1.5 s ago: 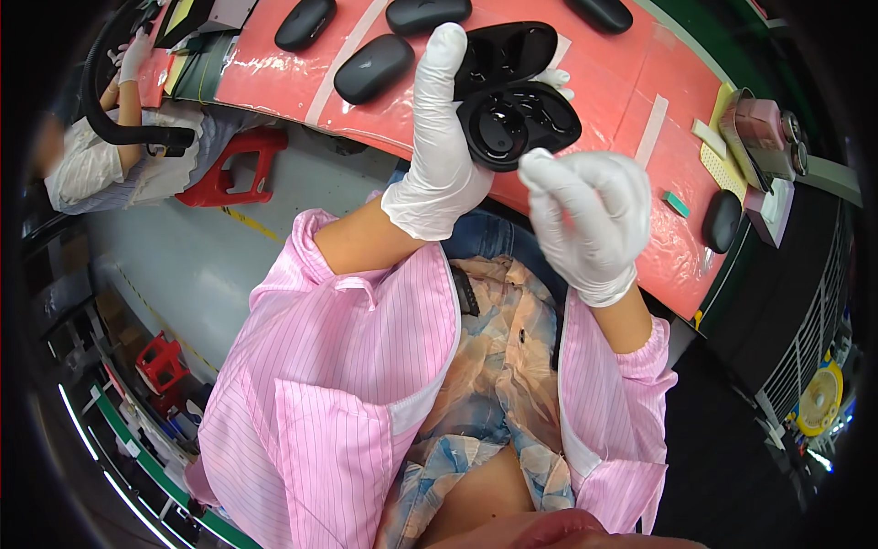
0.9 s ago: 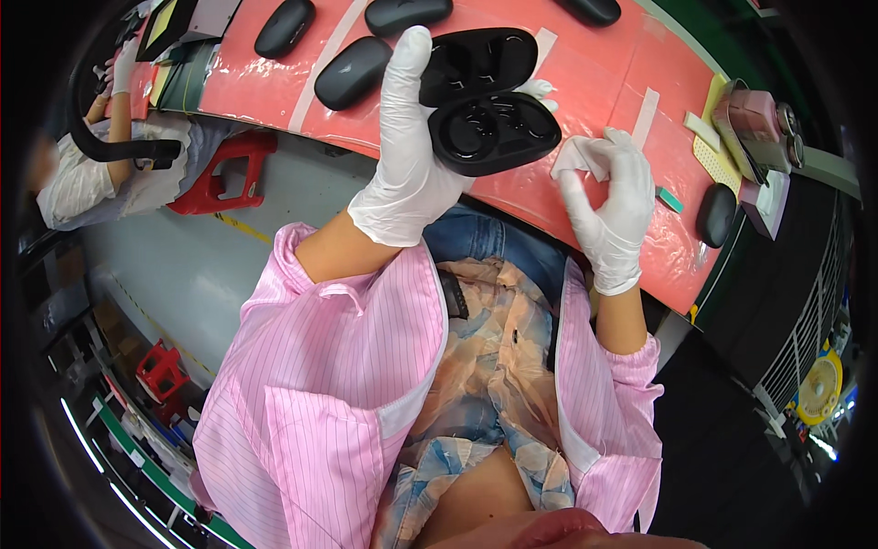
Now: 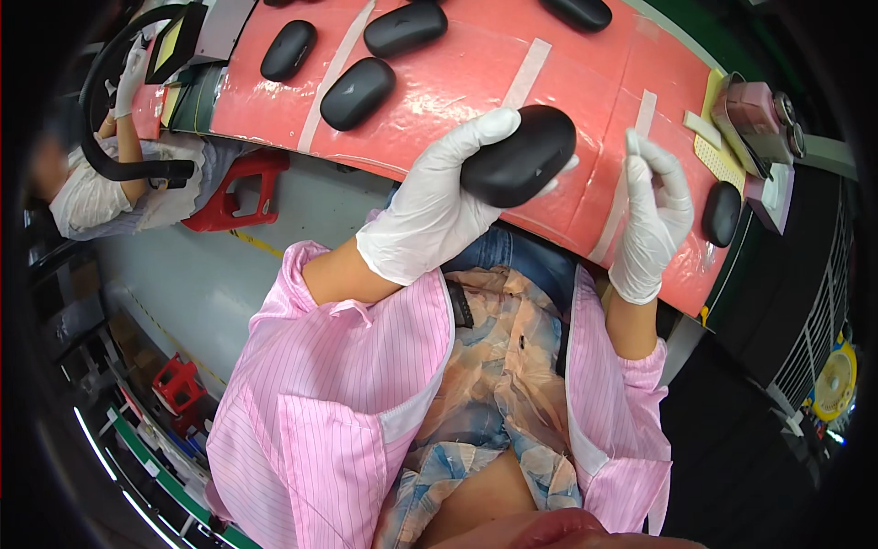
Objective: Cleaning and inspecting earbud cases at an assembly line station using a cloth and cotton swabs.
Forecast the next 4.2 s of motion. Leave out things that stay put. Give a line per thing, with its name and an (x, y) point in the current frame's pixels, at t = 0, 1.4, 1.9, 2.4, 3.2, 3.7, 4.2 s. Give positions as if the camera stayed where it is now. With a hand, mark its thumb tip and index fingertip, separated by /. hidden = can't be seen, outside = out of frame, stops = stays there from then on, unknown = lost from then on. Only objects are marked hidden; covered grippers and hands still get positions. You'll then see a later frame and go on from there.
black earbud case: (520, 156) (571, 182) (553, 178) (553, 168) (529, 158) (548, 163) (518, 124)
small white cleaning cloth: (632, 143) (633, 168) (650, 137) (625, 119) (543, 185) (601, 137) (634, 183)
left hand: (501, 101)/(545, 119) (565, 193)/(587, 97) (574, 205)/(579, 127) (516, 104)/(570, 119) (515, 77)/(569, 122) (529, 65)/(646, 114) (461, 40)/(571, 53)
right hand: (629, 160)/(628, 143) (607, 196)/(620, 160) (637, 160)/(634, 117) (622, 164)/(623, 111) (568, 206)/(535, 179) (635, 160)/(624, 122) (625, 211)/(649, 171)

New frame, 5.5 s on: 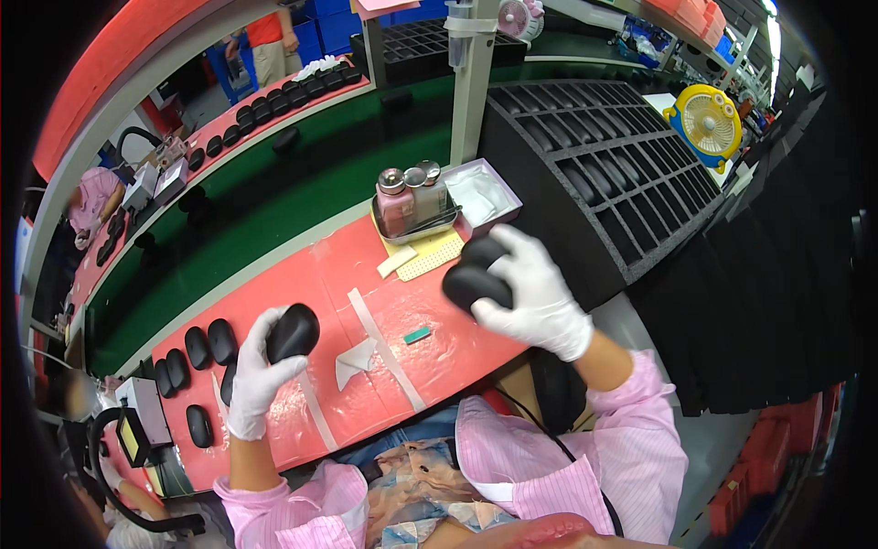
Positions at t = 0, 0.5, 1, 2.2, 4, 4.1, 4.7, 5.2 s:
black earbud case: (292, 335) (305, 388) (315, 380) (311, 422) hidden hidden (270, 438) (262, 431)
small white cleaning cloth: (355, 361) (355, 361) (355, 361) (355, 361) (355, 361) (355, 361) (382, 188) (305, 336)
left hand: (307, 365)/(291, 311) (326, 416)/(295, 366) (336, 404)/(307, 347) (340, 463)/(302, 406) outside outside (222, 439)/(272, 405) (225, 433)/(262, 373)
right hand: (484, 307)/(489, 270) (644, 160)/(653, 141) (587, 164)/(583, 125) (323, 402)/(308, 364) (356, 320)/(354, 308) (356, 327)/(355, 314) (388, 203)/(378, 194) (327, 342)/(296, 342)

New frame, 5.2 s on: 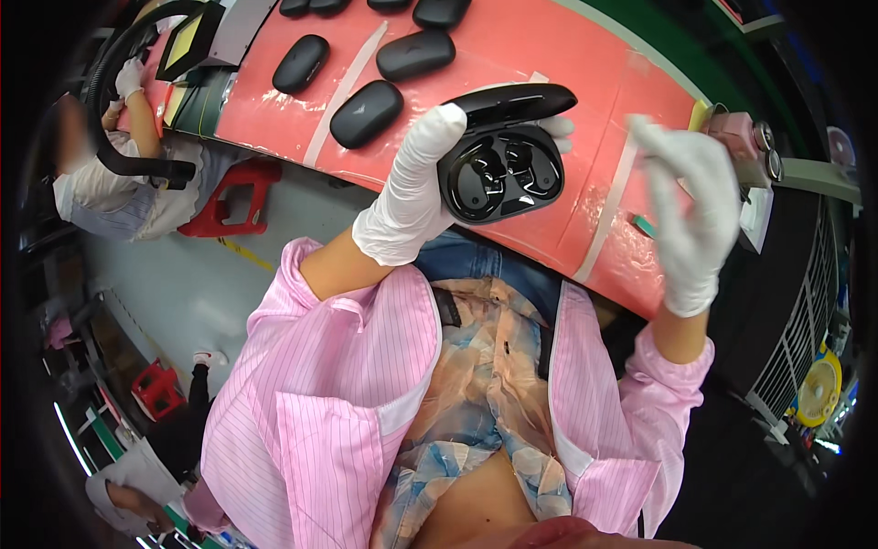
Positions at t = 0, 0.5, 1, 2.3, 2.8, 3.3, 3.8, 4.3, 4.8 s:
black earbud case: (503, 155) (491, 174) (501, 184) (523, 199) (529, 198) (540, 175) (545, 196) (552, 181) (563, 196)
small white cleaning cloth: (639, 130) (545, 202) (548, 181) (546, 198) (573, 193) (508, 197) (585, 170) (561, 178) (577, 201)
left hand: (446, 99)/(545, 90) (443, 125)/(541, 109) (454, 115)/(558, 134) (482, 105)/(557, 160) (495, 114)/(563, 171) (519, 146)/(542, 156) (545, 161)/(554, 156) (538, 203)/(557, 123) (549, 209)/(575, 124)
right hand: (655, 166)/(647, 131) (569, 216)/(545, 194) (575, 209)/(551, 189) (586, 203)/(562, 180) (594, 209)/(576, 195) (554, 212)/(540, 187) (594, 204)/(580, 175) (567, 208)/(563, 175) (570, 225)/(563, 194)

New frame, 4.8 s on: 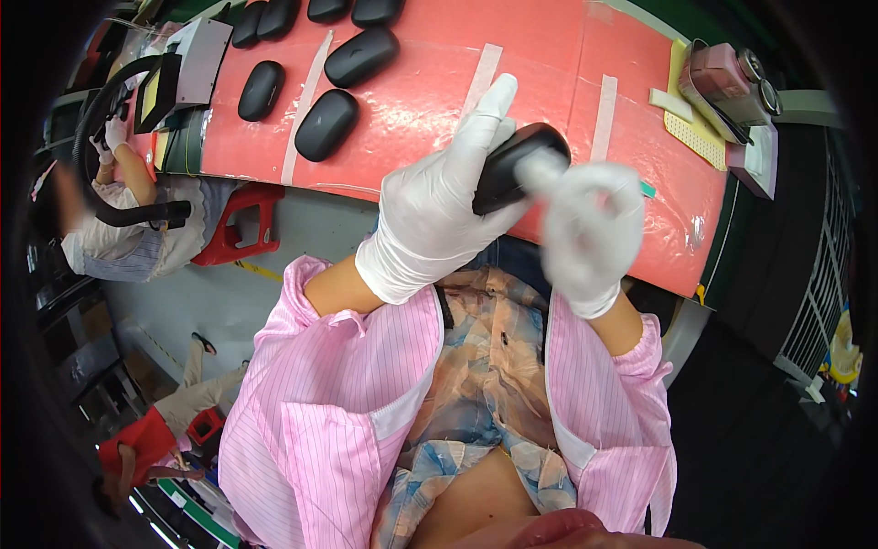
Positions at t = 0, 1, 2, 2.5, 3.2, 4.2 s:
black earbud case: (519, 167) (491, 165) (470, 161) (469, 175) (505, 151) (697, 192)
small white cleaning cloth: (538, 170) (534, 146) (568, 167) (520, 160) (564, 125) (564, 125)
left hand: (514, 184)/(507, 89) (439, 103)/(508, 115) (412, 82)/(554, 106) (415, 92)/(567, 102) (522, 185)/(495, 90) outside
right hand: (539, 197)/(517, 165) (552, 174)/(521, 151) (571, 195)/(547, 171) (529, 200)/(498, 165) (509, 186)/(541, 116) (698, 217)/(710, 199)

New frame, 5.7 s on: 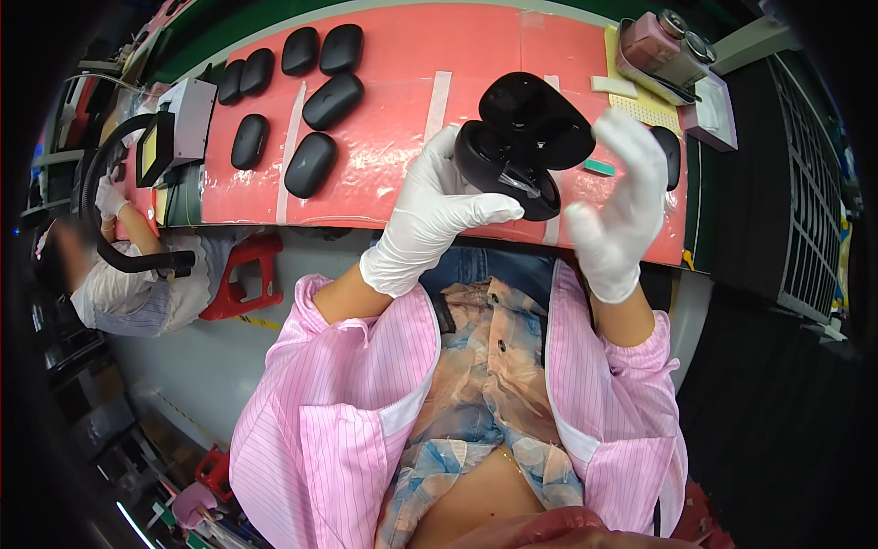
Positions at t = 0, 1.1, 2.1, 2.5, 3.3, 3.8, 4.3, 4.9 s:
black earbud case: (521, 148) (513, 178) (312, 268) (220, 241) (230, 243) (290, 211) (370, 175) (418, 176)
small white cleaning cloth: (515, 128) (515, 128) (515, 128) (477, 151) (474, 169) (362, 170) (433, 180) (466, 110)
left hand: (518, 214)/(505, 141) (479, 122)/(534, 128) (261, 255)/(329, 235) (204, 257)/(214, 237) (207, 263)/(212, 246) (212, 224)/(307, 141) (287, 152)/(409, 107) (348, 122)/(439, 128)
right hand: (565, 187)/(576, 124) (604, 243)/(609, 208) (624, 177)/(626, 153) (497, 162)/(486, 144) (498, 174)/(481, 155) (417, 168)/(381, 157) (485, 180)/(444, 172) (504, 120)/(482, 105)

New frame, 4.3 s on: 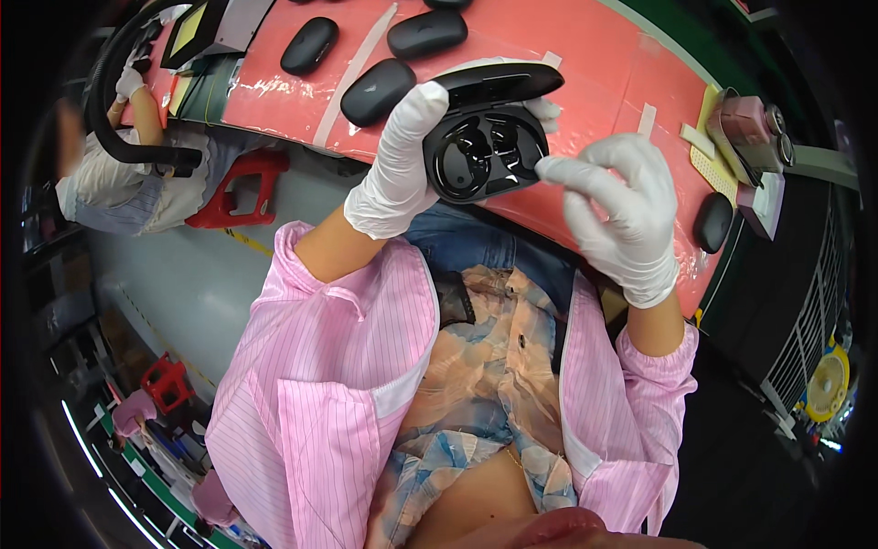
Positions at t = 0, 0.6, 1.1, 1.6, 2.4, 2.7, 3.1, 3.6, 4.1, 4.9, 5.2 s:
black earbud case: (488, 136) (520, 153) (533, 167) (545, 163) (563, 164) (552, 175) (581, 167) (547, 175) (552, 162) (511, 166) (529, 179)
small white cleaning cloth: (549, 169) (608, 117) (586, 167) (545, 165) (595, 159) (588, 163) (535, 192) (573, 146) (565, 132) (534, 140) (524, 194)
left hand: (419, 68)/(540, 80) (468, 65)/(557, 113) (489, 77)/(571, 135) (528, 125)/(558, 138) (554, 182)/(571, 102) (558, 194)/(576, 112) (559, 186)/(584, 96) (539, 122)/(565, 142) (530, 107)/(567, 124) (497, 77)/(599, 121) (563, 115)/(617, 157)
right hand: (580, 185)/(554, 162) (622, 137)/(611, 114) (616, 189)/(595, 164) (578, 195)/(563, 167) (596, 181)/(597, 139) (581, 188)/(574, 155) (580, 210)/(573, 171) (606, 180)/(592, 143) (590, 187)/(577, 145) (588, 171)/(575, 136) (566, 216)/(541, 187)

